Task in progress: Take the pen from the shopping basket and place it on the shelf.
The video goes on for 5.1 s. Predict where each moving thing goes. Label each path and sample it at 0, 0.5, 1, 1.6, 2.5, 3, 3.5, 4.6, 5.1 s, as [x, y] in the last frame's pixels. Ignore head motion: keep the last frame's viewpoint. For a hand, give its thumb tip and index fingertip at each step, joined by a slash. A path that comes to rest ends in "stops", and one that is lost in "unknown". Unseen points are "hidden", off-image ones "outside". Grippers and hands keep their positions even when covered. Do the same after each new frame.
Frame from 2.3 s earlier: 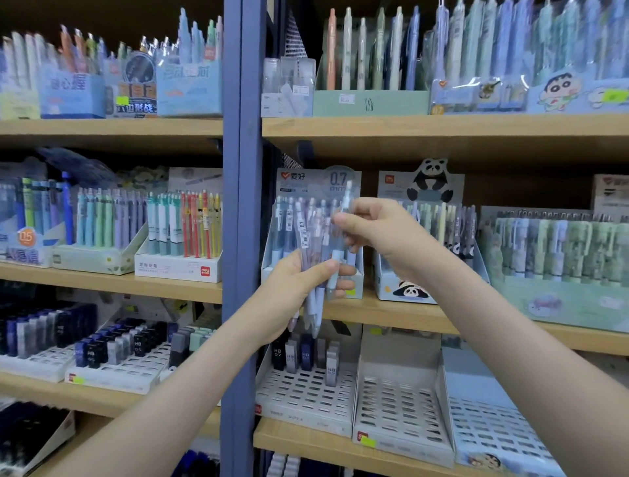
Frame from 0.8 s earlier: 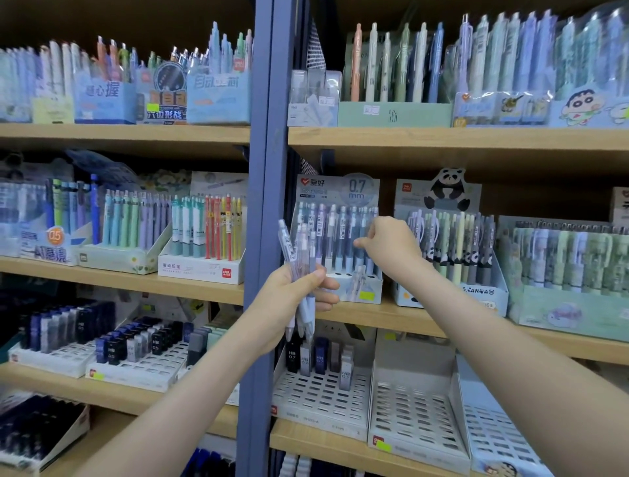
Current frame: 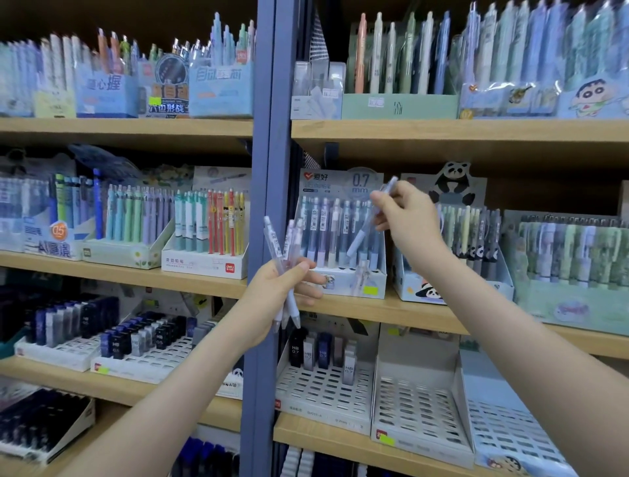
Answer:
pale blue pen: [371, 218] [353, 242] hidden hidden hidden hidden hidden hidden hidden
pale lilac pen: hidden hidden [317, 266] [383, 214] [355, 238] hidden hidden hidden hidden
lilac pen: hidden hidden hidden [292, 260] [297, 264] [352, 242] [387, 227] hidden hidden
light blue pen: [283, 270] [286, 276] [303, 276] [287, 273] [290, 276] [319, 277] [307, 268] [345, 250] [392, 225]
left hand: [307, 261]/[316, 266] [307, 264]/[313, 274] [333, 270]/[332, 285] [309, 263]/[320, 266] [312, 268]/[324, 273] [344, 271]/[357, 280] [326, 260]/[340, 265] [364, 259]/[368, 267] [323, 294]/[338, 274]
right hand: [376, 191]/[376, 203] [337, 224]/[347, 231] [308, 250]/[316, 258] [393, 188]/[389, 194] [348, 222]/[362, 227] [350, 229]/[349, 235] [392, 200]/[391, 209] [344, 242]/[347, 252] [395, 209]/[395, 212]

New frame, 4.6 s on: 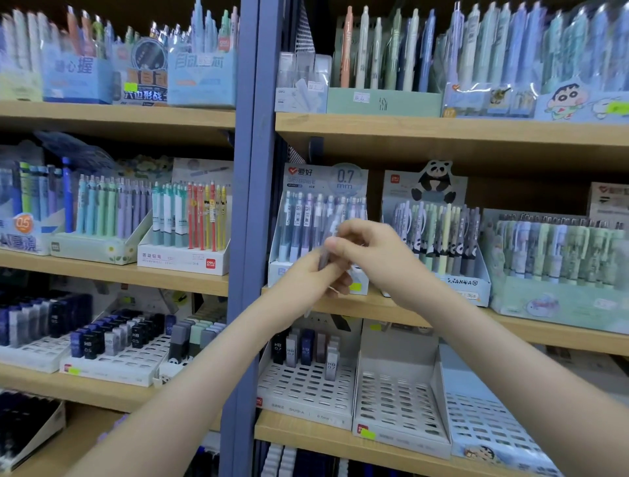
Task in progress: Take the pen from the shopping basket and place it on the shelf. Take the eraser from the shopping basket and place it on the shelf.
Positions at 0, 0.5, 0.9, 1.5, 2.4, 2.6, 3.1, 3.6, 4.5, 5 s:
light blue pen: [328, 246] [376, 221] [359, 234] [358, 230] [358, 230] [358, 230] hidden hidden hidden hidden
left hand: [348, 255]/[352, 263] [307, 290]/[322, 270] [303, 284]/[320, 267] [307, 277]/[322, 263] [311, 271]/[313, 254] [313, 271]/[312, 253] [292, 434]/[295, 403] outside outside outside
right hand: [328, 238]/[330, 248] [379, 205]/[379, 209] [358, 230]/[365, 206] [345, 268]/[355, 220] [355, 255]/[365, 218] [332, 278]/[335, 236] [318, 448]/[309, 406] outside outside outside

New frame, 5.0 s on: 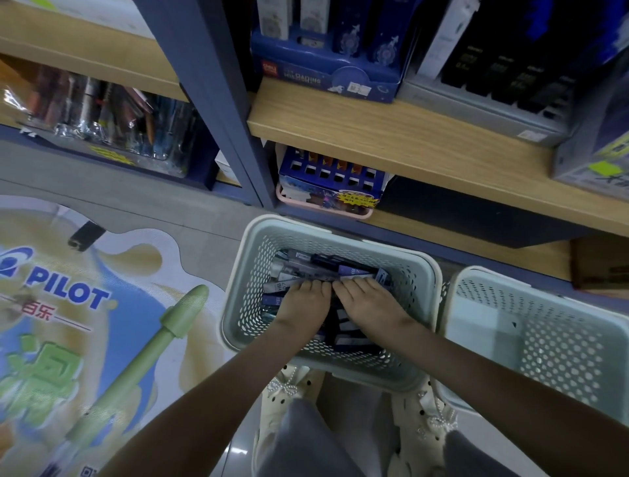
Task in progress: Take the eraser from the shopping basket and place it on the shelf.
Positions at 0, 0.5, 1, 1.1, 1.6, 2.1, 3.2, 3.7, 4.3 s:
slim blue refill case: hidden hidden [333, 280] [328, 279] [315, 273] [353, 258] hidden hidden hidden
slim teal refill case: hidden [334, 277] [324, 280] [319, 279] [305, 273] [329, 262] hidden hidden hidden
left hand: [303, 333]/[310, 307] [335, 298]/[323, 290] [337, 300]/[336, 296] [332, 296]/[328, 295] [320, 292]/[315, 288] [359, 294]/[371, 285] unknown
right hand: [352, 300]/[340, 280] [352, 282]/[353, 269] [355, 294]/[343, 277] [380, 310]/[354, 280] [355, 306]/[348, 305] [387, 284]/[364, 267] unknown

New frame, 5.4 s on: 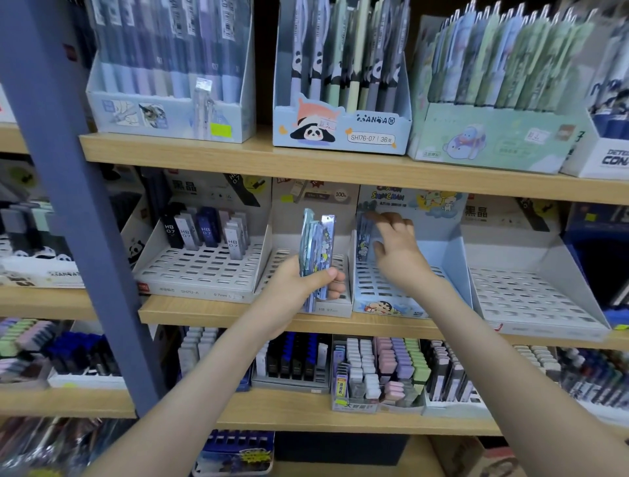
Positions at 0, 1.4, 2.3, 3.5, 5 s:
slim blue refill case: [325, 254] [382, 238] [371, 233] [367, 235] [364, 237]
slim blue refill case: [316, 260] [306, 251] [304, 249] [301, 251] [309, 254]
slim teal refill case: [307, 254] [297, 247] [293, 244] [290, 245] [297, 246]
left hand: [334, 269]/[337, 266] [312, 246]/[316, 256] [309, 246]/[318, 245] [307, 247]/[316, 245] [315, 250]/[325, 251]
right hand: [382, 241]/[367, 212] [373, 232]/[386, 242] [363, 234]/[378, 236] [362, 236]/[375, 202] [388, 250]/[367, 210]

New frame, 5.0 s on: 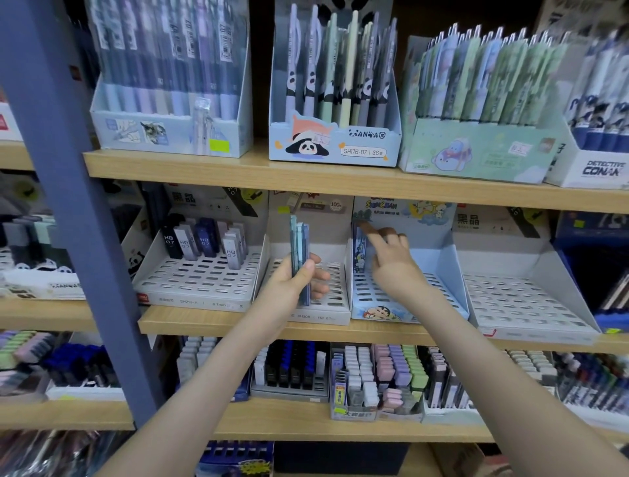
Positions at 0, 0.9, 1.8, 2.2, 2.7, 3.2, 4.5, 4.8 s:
slim blue refill case: [306, 264] [386, 243] [365, 250] [360, 250] [360, 251] hidden [362, 251] [362, 251]
slim teal refill case: [300, 260] [324, 271] [300, 262] [297, 262] [299, 262] [333, 274] [400, 247] [392, 249]
slim teal refill case: [294, 256] [317, 265] [293, 258] [291, 258] [291, 258] [324, 270] [317, 250] [317, 249]
left hand: [311, 259]/[321, 260] [334, 275]/[345, 274] [311, 264]/[322, 263] [309, 262]/[320, 262] [309, 263]/[320, 262] [343, 281]/[358, 285] [325, 261]/[335, 266] [327, 262]/[337, 266]
right hand: [383, 258]/[362, 219] [390, 220]/[395, 235] [354, 239]/[370, 246] [365, 251]/[366, 226] [363, 255]/[361, 227] [328, 259]/[333, 264] [406, 231]/[410, 234] [395, 235]/[401, 238]

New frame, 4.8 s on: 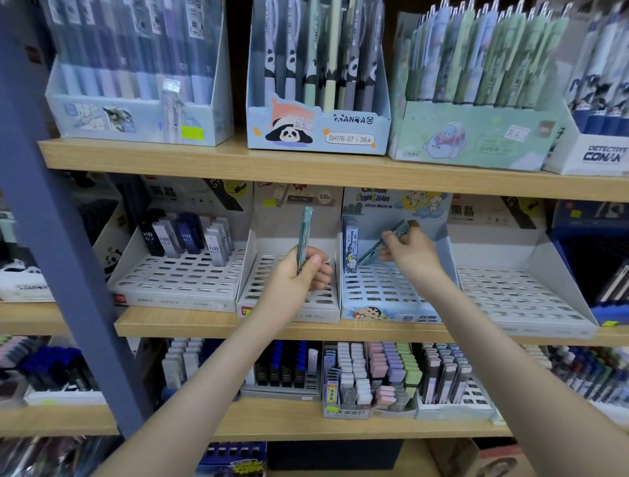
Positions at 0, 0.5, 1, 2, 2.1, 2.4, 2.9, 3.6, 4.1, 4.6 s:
slim teal refill case: [383, 243] [374, 239] [366, 238] stops
slim teal refill case: [304, 244] [305, 246] [301, 245] [348, 234] [360, 235] [385, 242] [382, 241] [376, 239] stops
left hand: [315, 257]/[325, 261] [317, 259]/[326, 262] [314, 259]/[323, 262] [350, 251]/[347, 247] [355, 249]/[342, 227] [352, 248]/[342, 217] [353, 251]/[351, 217] stops
right hand: [386, 228]/[393, 230] [373, 229]/[383, 224] [375, 242]/[372, 211] [345, 221]/[348, 224] [366, 214]/[368, 220] [393, 225]/[400, 231] [383, 225]/[394, 236] [374, 227]/[381, 203] [371, 227]/[377, 201] [370, 230]/[385, 208]

